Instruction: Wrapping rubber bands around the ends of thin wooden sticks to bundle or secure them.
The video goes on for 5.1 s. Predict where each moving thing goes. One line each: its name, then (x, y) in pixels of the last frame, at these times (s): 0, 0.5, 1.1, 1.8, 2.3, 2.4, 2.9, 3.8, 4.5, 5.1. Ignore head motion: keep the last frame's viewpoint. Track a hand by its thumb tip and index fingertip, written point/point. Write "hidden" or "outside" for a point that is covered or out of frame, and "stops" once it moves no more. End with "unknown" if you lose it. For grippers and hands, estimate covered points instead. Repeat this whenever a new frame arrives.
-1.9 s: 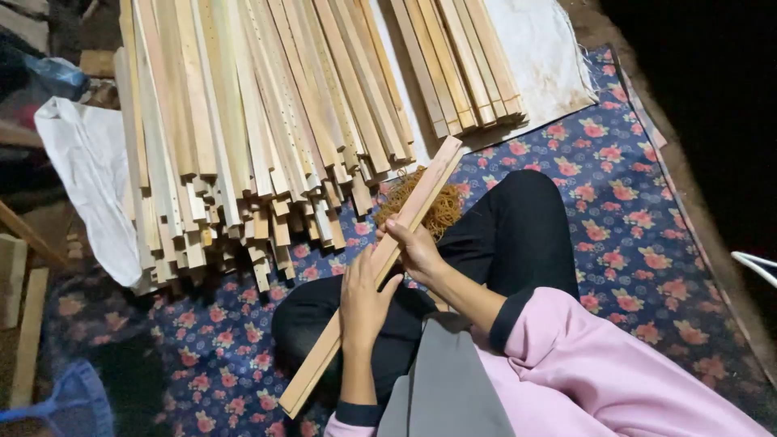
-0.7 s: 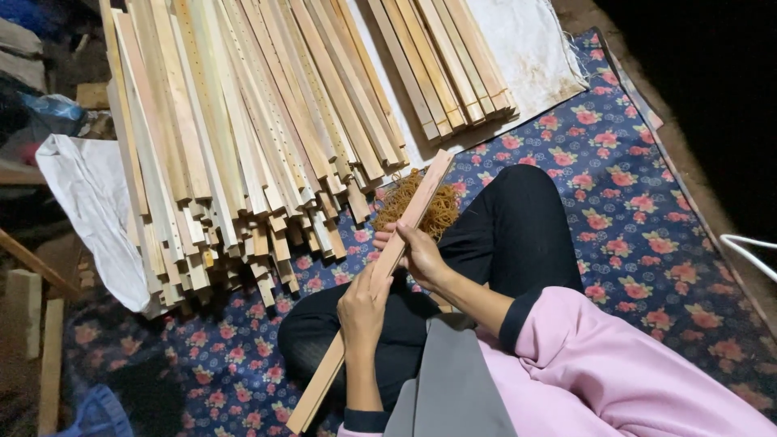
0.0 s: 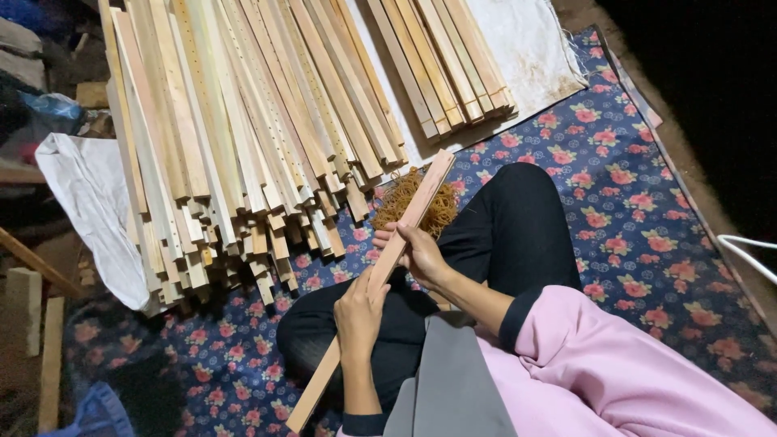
bundle of wooden sticks: (370, 293) (370, 293) (359, 302) (360, 297) (361, 300) (360, 301) (360, 301) (346, 317) (346, 328) (347, 334)
rubber band: hidden hidden hidden hidden hidden hidden hidden hidden (431, 207) (447, 196)
left hand: (389, 289)/(372, 269) (388, 288)/(372, 269) (427, 195)/(426, 204) (429, 210)/(428, 216) (428, 211)/(429, 220) (428, 212)/(427, 218) (429, 212)/(429, 222) (411, 227)/(413, 233) (415, 226)/(417, 226) (418, 236)/(422, 234)
right hand: (402, 222)/(388, 224) (403, 224)/(390, 225) (395, 254)/(385, 243) (444, 205)/(428, 166) (441, 205)/(430, 177) (443, 205)/(431, 177) (442, 205)/(430, 178) (438, 185)/(439, 180) (424, 218)/(425, 208) (449, 196)/(454, 182)

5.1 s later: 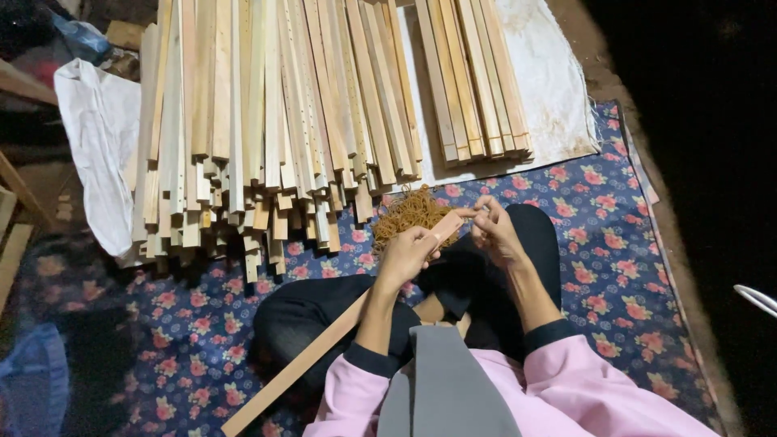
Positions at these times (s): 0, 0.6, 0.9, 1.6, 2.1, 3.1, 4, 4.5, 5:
bundle of wooden sticks: (342, 324) (345, 325) (342, 318) (335, 342) (245, 256) (338, 146) (369, 298) (352, 319) (352, 298)
rubber band: (471, 215) (444, 228) (445, 259) (448, 257) (452, 286) hidden (255, 399) (233, 394) (235, 358)
left hand: (438, 245)/(439, 245) (438, 242)/(435, 243) (422, 230)/(420, 231) (446, 269)/(439, 272) (449, 297)/(426, 292) (381, 204)/(352, 193) (378, 304)/(368, 284) (451, 250)/(433, 241) (438, 232)/(426, 242)
right hand: (475, 215)/(480, 204) (444, 242)/(447, 224) (482, 285)/(480, 308) (450, 255)/(447, 233) (451, 306)/(436, 281) (383, 328)/(369, 289) (474, 208)/(474, 191) (464, 232)/(470, 217) (384, 207)/(387, 206)

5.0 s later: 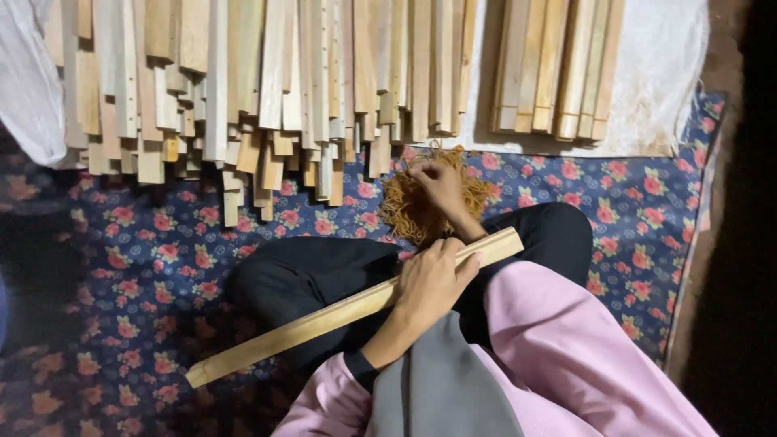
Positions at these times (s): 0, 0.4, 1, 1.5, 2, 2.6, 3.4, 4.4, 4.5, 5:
bundle of wooden sticks: (354, 308) (352, 298) (351, 324) (342, 351) (337, 346) (330, 339) (324, 340) (385, 116) (421, 94) (573, 8)
rubber band: (204, 371) (205, 371) (205, 405) outside (194, 434) outside (171, 417) outside outside outside
rubber band: hidden (433, 174) (502, 217) (520, 272) (494, 284) (484, 325) (489, 284) hidden hidden hidden
left hand: (479, 258)/(457, 257) (470, 244)/(451, 244) (474, 274)/(456, 266) (477, 317)/(457, 286) (474, 315)/(457, 290) (453, 276)/(439, 267) (472, 322)/(459, 306) (471, 308)/(490, 259) (487, 303)/(511, 237) (546, 175)/(532, 140)
right hand: (409, 172)/(413, 170) (420, 169)/(421, 170) (512, 227)/(497, 209) (532, 269)/(516, 244) (491, 304)/(484, 281) (538, 396)/(512, 410) (497, 289)/(494, 260) (455, 315)/(457, 303) (465, 301)/(466, 289) (525, 183)/(559, 156)

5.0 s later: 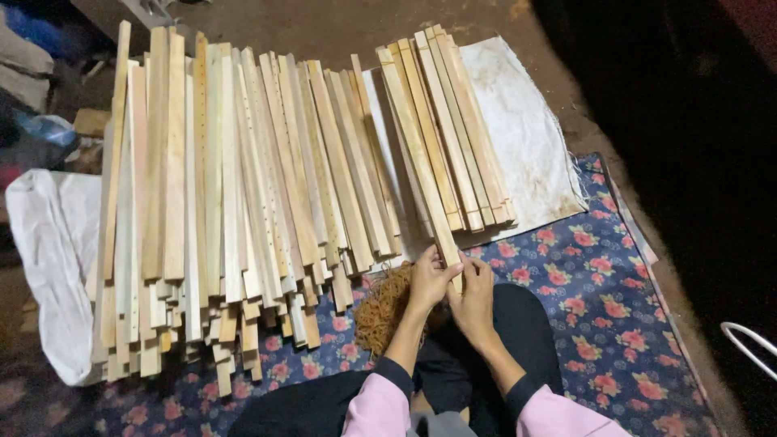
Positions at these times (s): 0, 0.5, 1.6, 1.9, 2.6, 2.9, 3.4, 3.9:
bundle of wooden sticks: (420, 164) (425, 114) (417, 144) stops
rubber band: (387, 64) (404, 42) hidden hidden hidden hidden hidden hidden
rubber band: hidden (445, 189) (441, 220) stops
pale wooden stick: hidden hidden (223, 162) (223, 162) (223, 162) (224, 176) (245, 199) (253, 211)
left hand: (465, 269)/(446, 247) (449, 202)/(434, 185) (403, 340)/(393, 321) (364, 367)/(357, 349) (235, 355)/(246, 340) (216, 346)/(217, 325) (234, 302)/(244, 286) (239, 302)/(248, 289)
right hand: (447, 282)/(458, 254) (445, 206)/(453, 186) (385, 350)/(387, 335) (349, 392)/(343, 374) (200, 310)/(219, 286) (210, 306)/(246, 267) (224, 348)/(242, 320) (258, 290)/(284, 266)

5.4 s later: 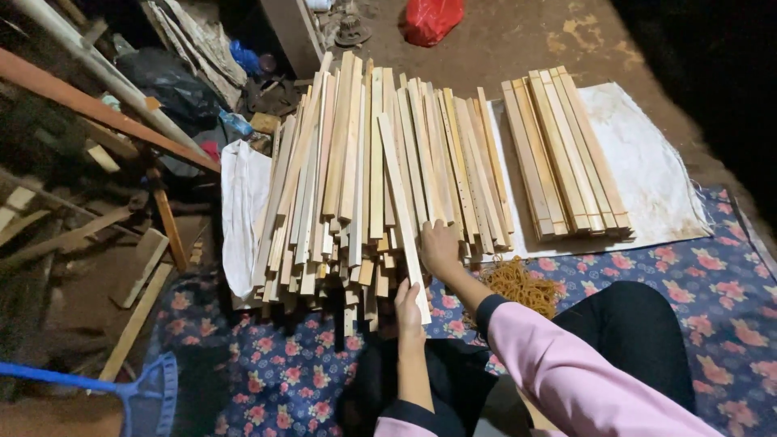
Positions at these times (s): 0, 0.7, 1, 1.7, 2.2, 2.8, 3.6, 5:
pale wooden stick: (404, 218) (420, 239) (422, 243) (421, 239) (423, 225) (422, 219) (413, 216) (418, 211)
cream wooden stick: (424, 155) (422, 177) (425, 215) (427, 218) (459, 173) stops
thin yellowish wooden stick: hidden hidden hidden hidden (429, 153) (429, 153) (432, 137) (423, 149)
pinkish wooden stick: hidden hidden hidden hidden hidden (436, 155) (436, 155) (434, 192)
left hand: (415, 283)/(412, 274) (424, 292)/(425, 284) (420, 293)/(430, 290) (429, 287)/(429, 283) (433, 284)/(430, 278) (430, 280)/(434, 277) (423, 281)/(429, 275) (428, 273)/(428, 270)
right hand: (423, 241)/(428, 235) (445, 247)/(442, 235) (451, 312)/(445, 295) (447, 305)/(442, 288) (460, 246)/(461, 239) (443, 230)/(442, 225) (437, 214)/(457, 199) (457, 257)/(457, 255)

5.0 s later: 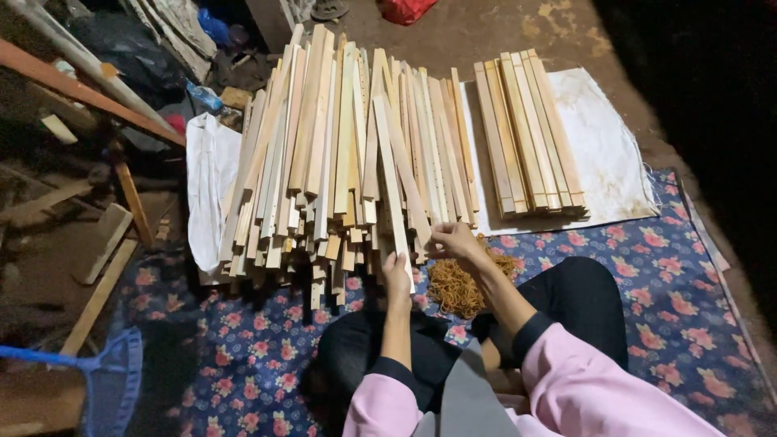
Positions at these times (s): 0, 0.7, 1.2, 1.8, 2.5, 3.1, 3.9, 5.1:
pale wooden stick: (393, 194) (399, 223) hidden hidden hidden hidden hidden hidden
pinkish wooden stick: (404, 170) (401, 220) (427, 276) (396, 335) (403, 331) (406, 329) (389, 327) (386, 329)
left hand: (400, 254)/(400, 251) (423, 272)/(416, 268) (389, 360)/(394, 341) (432, 323)/(423, 288) (444, 317)/(433, 291) (443, 315)/(433, 295) (483, 263)/(471, 284) (479, 269)/(474, 283)
right hand: (427, 236)/(427, 235) (424, 301)/(423, 290) (461, 222)/(441, 232) (444, 282)/(442, 282) (509, 254)/(516, 242) (512, 249)/(515, 241) (516, 241)/(501, 247) (500, 264)/(497, 254)

